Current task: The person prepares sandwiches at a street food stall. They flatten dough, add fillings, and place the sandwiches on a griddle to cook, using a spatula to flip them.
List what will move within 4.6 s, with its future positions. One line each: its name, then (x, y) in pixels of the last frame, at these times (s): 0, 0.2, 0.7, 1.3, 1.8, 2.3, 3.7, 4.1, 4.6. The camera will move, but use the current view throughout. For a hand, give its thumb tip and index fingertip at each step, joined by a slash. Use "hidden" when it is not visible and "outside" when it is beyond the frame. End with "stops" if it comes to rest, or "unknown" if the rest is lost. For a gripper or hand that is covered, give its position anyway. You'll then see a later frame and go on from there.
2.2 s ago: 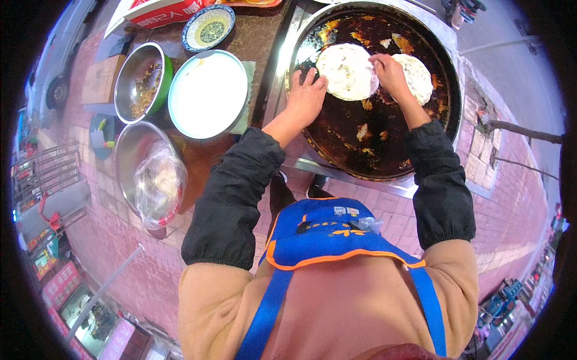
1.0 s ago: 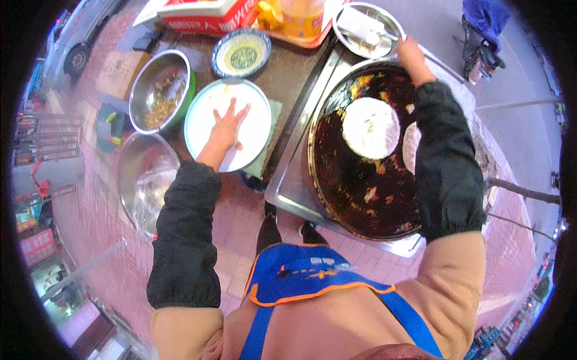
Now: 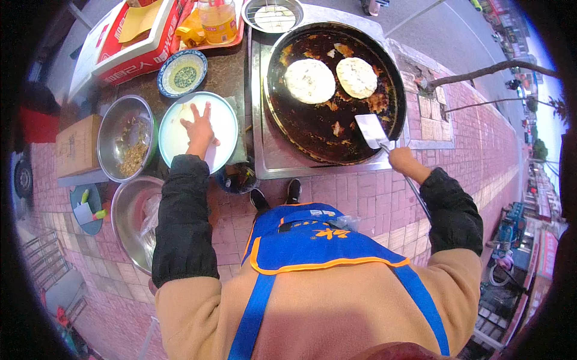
long-handled metal spatula: (386, 149) (376, 133) (386, 91) (395, 76) (386, 106) (358, 87) (334, 80) (344, 76) (382, 69)
smaller flatbread, one side browned: (356, 77) (356, 77) (363, 58) (364, 54) (367, 65) (361, 56) (327, 45) (336, 38) (364, 68)
left hand: (214, 146)/(209, 103) (213, 146)/(208, 103) (211, 145)/(206, 101) (208, 142)/(207, 102) (210, 144)/(204, 104) (204, 149)/(196, 107) unknown
right hand: (393, 160)/(396, 161) (383, 146)/(385, 145) (375, 83)/(381, 94) (394, 69)/(401, 78) (377, 99)/(383, 108) (354, 75)/(354, 85) (329, 66)/(327, 79) (343, 64)/(341, 76) (380, 78)/(383, 81)

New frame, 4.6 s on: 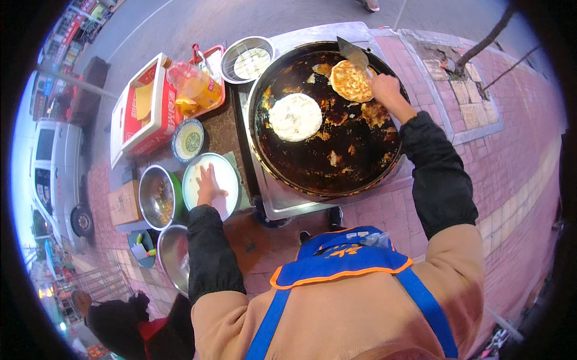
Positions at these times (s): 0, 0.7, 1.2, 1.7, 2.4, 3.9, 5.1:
long-handled metal spatula: (370, 74) (382, 106) (390, 128) (380, 144) (357, 190) (371, 187) (388, 86)
smaller flatbread, one side browned: (352, 81) (356, 113) (354, 123) (344, 141) (337, 145) (337, 157) (331, 68)
right hand: (373, 85)/(378, 87) (383, 117)/(395, 121) (388, 139)/(400, 144) (378, 156)/(391, 160) (357, 181)/(356, 195) (374, 196)/(387, 198) (398, 92)/(404, 95)

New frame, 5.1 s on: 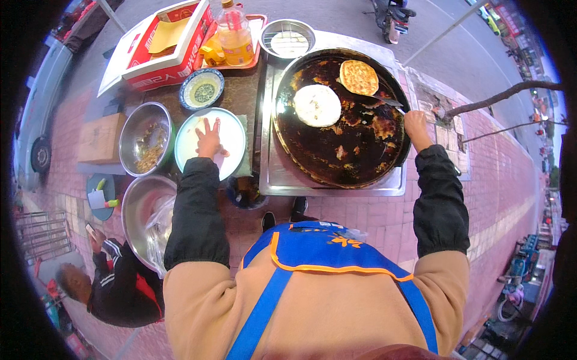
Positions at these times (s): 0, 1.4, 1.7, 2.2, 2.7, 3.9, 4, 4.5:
long-handled metal spatula: (399, 110) (368, 166) (388, 176) (373, 142) (372, 179) (349, 179) (343, 178) (369, 160)
larger white flatbread: (316, 105) (350, 125) (369, 118) (369, 118) (369, 118) (369, 118) (369, 118) (385, 121)
right hand: (406, 117)/(410, 122) (363, 148)/(366, 162) (386, 161)/(386, 175) (376, 130)/(371, 137) (378, 168)/(370, 179) (352, 164)/(347, 178) (344, 165)/(340, 178) (372, 143)/(367, 155)

